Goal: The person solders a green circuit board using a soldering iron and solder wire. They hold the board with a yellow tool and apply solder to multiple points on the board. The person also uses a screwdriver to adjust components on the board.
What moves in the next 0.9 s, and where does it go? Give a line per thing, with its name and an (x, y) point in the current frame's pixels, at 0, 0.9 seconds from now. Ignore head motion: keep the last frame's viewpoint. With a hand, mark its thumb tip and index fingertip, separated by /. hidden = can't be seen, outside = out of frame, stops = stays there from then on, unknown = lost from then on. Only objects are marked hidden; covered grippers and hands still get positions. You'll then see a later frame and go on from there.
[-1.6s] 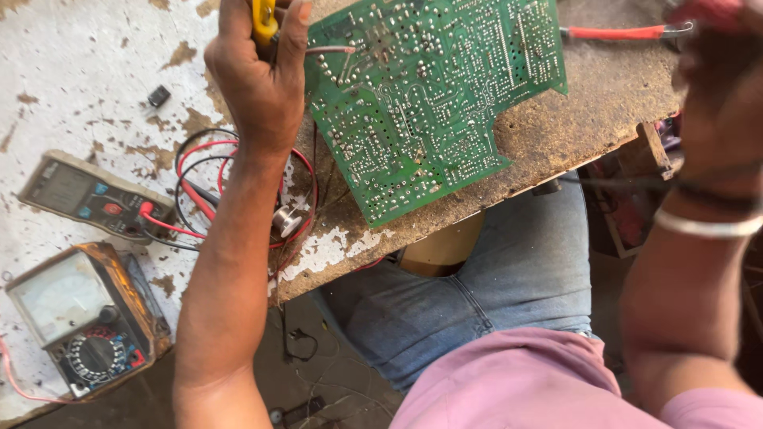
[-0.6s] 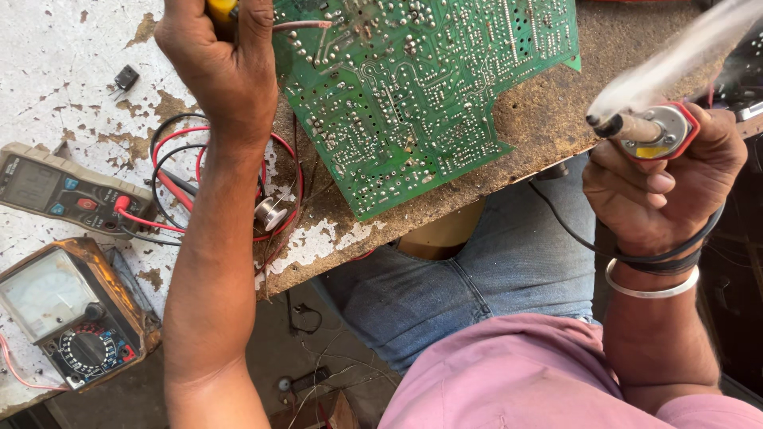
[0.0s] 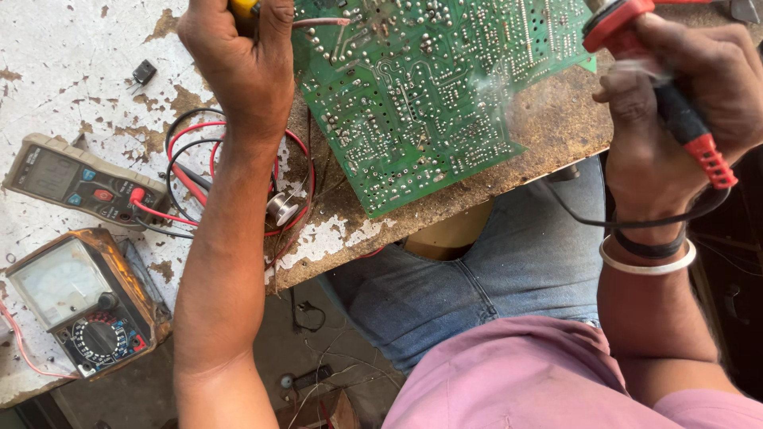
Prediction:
left hand: outside/(271, 8) outside/(268, 51)
right hand: (616, 77)/(643, 39) (646, 77)/(648, 44)

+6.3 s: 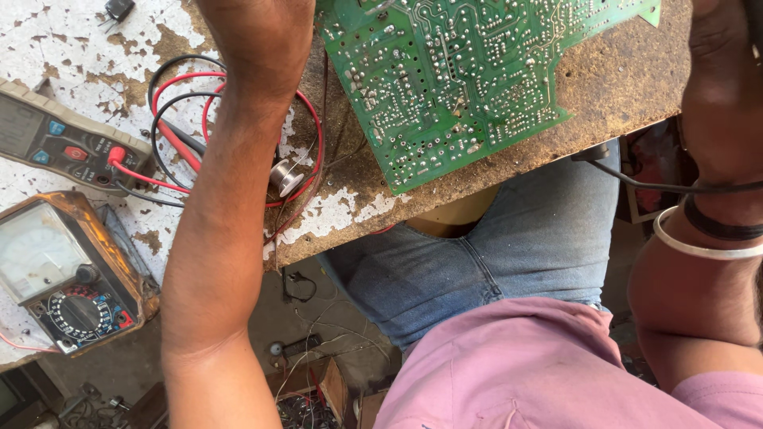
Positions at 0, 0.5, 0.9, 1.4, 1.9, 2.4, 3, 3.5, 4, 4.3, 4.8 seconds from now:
right hand: (717, 44)/(699, 14) (714, 45)/(698, 9) (714, 38)/(716, 11) (708, 11)/outside (700, 23)/outside (695, 36)/outside (693, 33)/outside (688, 37)/outside (701, 29)/outside (679, 22)/outside (679, 35)/outside

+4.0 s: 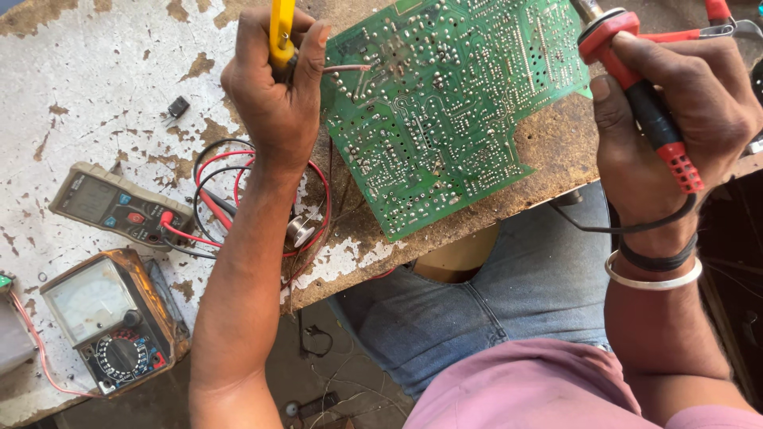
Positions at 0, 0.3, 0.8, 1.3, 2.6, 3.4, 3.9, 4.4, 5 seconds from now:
red and black soldering iron: (615, 55) (612, 60) (609, 62) (613, 56) (692, 125) (666, 99) (648, 104) (638, 109) (636, 107)
yellow-handled tool: (281, 29) (284, 19) (284, 24) (282, 26) (274, 19) (274, 42) (277, 48) stops
right hand: (602, 104)/(623, 64) (585, 100)/(616, 62) (587, 109)/(616, 67) (601, 107)/(624, 69) (686, 148)/(709, 132) (663, 148)/(689, 116) (643, 153)/(667, 122) (635, 156)/(654, 124) (631, 151)/(653, 119)

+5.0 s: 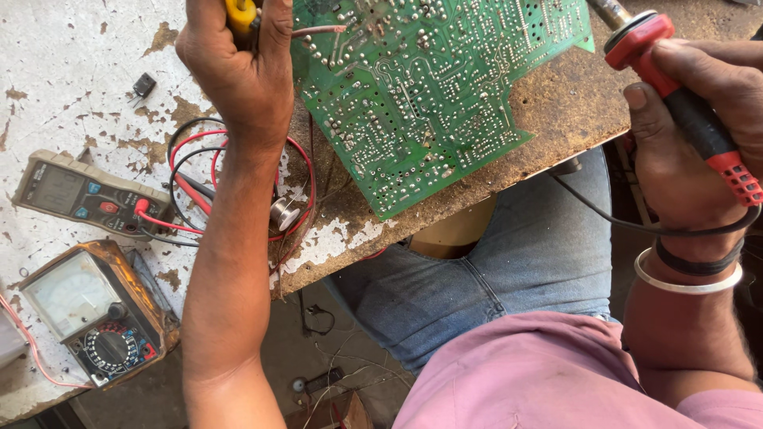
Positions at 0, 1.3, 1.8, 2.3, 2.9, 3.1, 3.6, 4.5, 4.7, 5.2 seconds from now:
red and black soldering iron: (647, 57) (652, 63) (649, 61) (640, 72) (634, 76) (633, 73) (643, 76) (632, 80) stops
yellow-handled tool: (241, 13) (241, 9) (240, 10) outside outside outside outside outside outside outside
right hand: (641, 109)/(667, 71) (636, 115)/(666, 78) (635, 114)/(661, 75) (627, 116)/(653, 81) (627, 120)/(655, 86) (625, 122)/(652, 85) (624, 120)/(659, 86) (620, 116)/(649, 81) stops

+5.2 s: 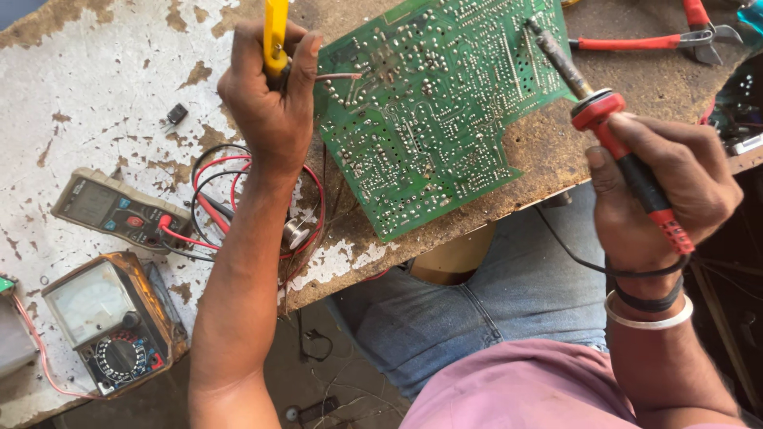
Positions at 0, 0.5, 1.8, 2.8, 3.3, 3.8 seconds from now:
red and black soldering iron: (603, 122) (605, 119) (588, 124) (707, 96) hidden hidden
yellow-handled tool: (275, 33) (271, 50) (274, 41) (278, 50) (269, 23) (267, 40)
right hand: (594, 159)/(618, 126) (592, 160)/(615, 124) (574, 154)/(597, 129) (711, 115)/(733, 91) outside outside

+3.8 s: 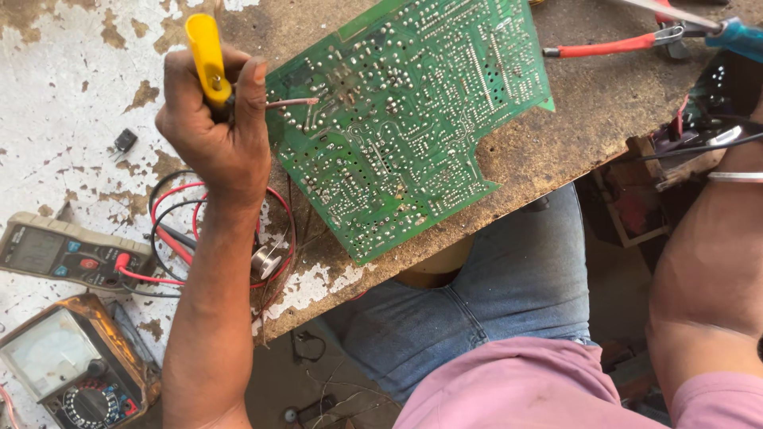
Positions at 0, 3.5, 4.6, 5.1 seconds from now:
yellow-handled tool: (209, 60) (254, 78) (243, 45) (239, 55)
blue-handled screwdriver: (711, 26) (635, 167) (652, 163) (644, 168)
left hand: (259, 62)/(240, 76) (291, 73)/(265, 58) (278, 57)/(261, 53) (273, 68)/(254, 59)
right hand: (745, 1)/outside (697, 112)/(684, 104) (719, 129)/(714, 118) (715, 122)/(708, 114)

